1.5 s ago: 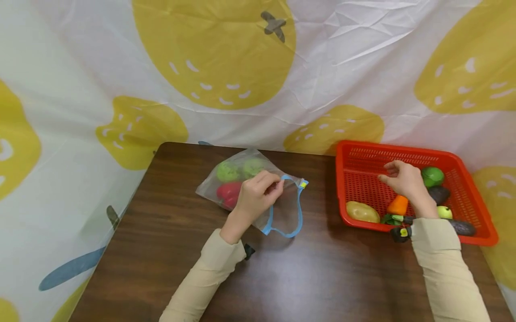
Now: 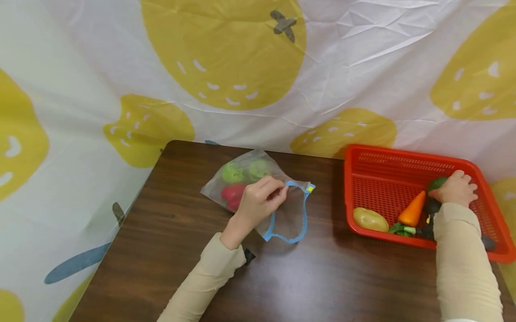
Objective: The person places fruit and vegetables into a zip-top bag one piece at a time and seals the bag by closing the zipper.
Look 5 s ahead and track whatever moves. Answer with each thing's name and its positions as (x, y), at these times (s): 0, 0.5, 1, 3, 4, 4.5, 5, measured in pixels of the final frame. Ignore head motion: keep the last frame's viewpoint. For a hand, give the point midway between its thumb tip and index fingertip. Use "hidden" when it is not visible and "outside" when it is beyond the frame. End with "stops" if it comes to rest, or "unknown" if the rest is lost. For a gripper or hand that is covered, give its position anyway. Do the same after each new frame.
green avocado: (439, 186) (443, 174) (417, 165) (255, 175) stops
right hand: (428, 183) (427, 174) (403, 165) (275, 201) (421, 195) (433, 218) (434, 217)

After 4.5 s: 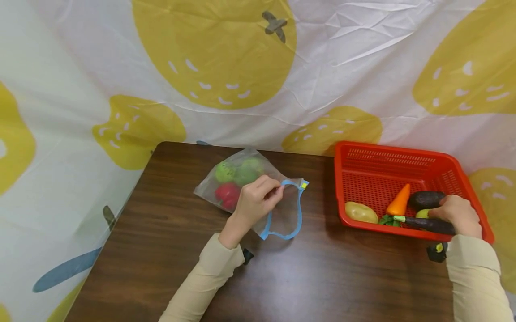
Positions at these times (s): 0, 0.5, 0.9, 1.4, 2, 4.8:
light green pear: (425, 214) (428, 212) (428, 212) (426, 212) (422, 191) (245, 185)
right hand: (418, 209) (418, 209) (418, 208) (414, 208) (406, 186) (270, 206)

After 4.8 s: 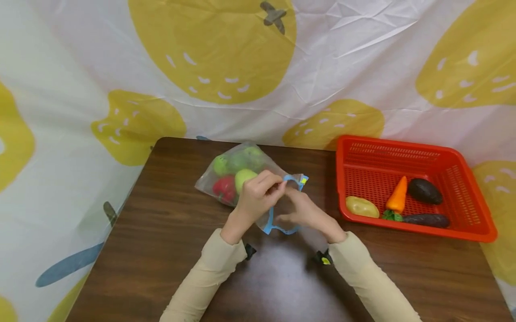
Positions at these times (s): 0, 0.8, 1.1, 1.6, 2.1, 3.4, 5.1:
dark avocado: (424, 191) (424, 191) (424, 190) (422, 190) (419, 189) (339, 190) hidden
right hand: (270, 201) (401, 173) (406, 182) unknown

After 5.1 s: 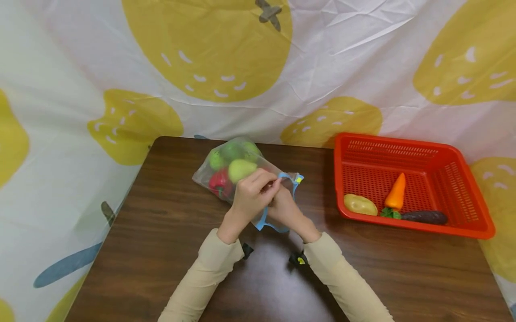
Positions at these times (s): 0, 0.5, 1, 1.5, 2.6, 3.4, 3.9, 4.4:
yellow potato: (360, 205) (360, 205) (359, 205) (356, 204) (330, 197) (263, 189) (235, 185) (235, 189)
right hand: (256, 194) (343, 186) (350, 196) (346, 200) (322, 195) (258, 193) (253, 190) (261, 202)

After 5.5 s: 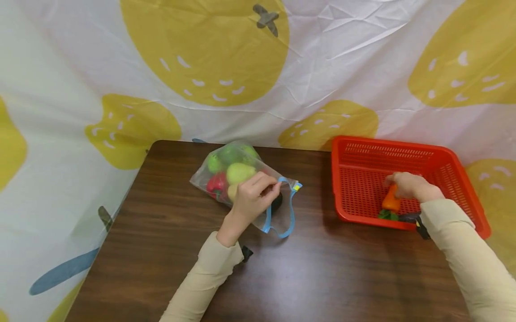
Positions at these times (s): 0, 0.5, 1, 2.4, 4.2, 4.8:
long purple eggplant: (410, 217) (410, 217) (416, 220) (303, 198) (234, 168) hidden
left hand: (272, 183) (272, 183) (273, 184) (273, 182) (269, 173) (258, 153)
right hand: (378, 188) (401, 207) (407, 216) (291, 195) (253, 182) (358, 184)

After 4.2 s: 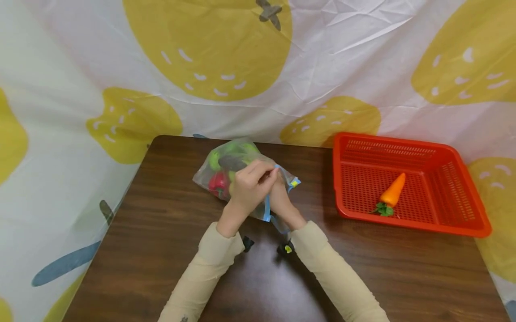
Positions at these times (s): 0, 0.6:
left hand: (270, 169) (259, 149)
right hand: (254, 179) (359, 181)

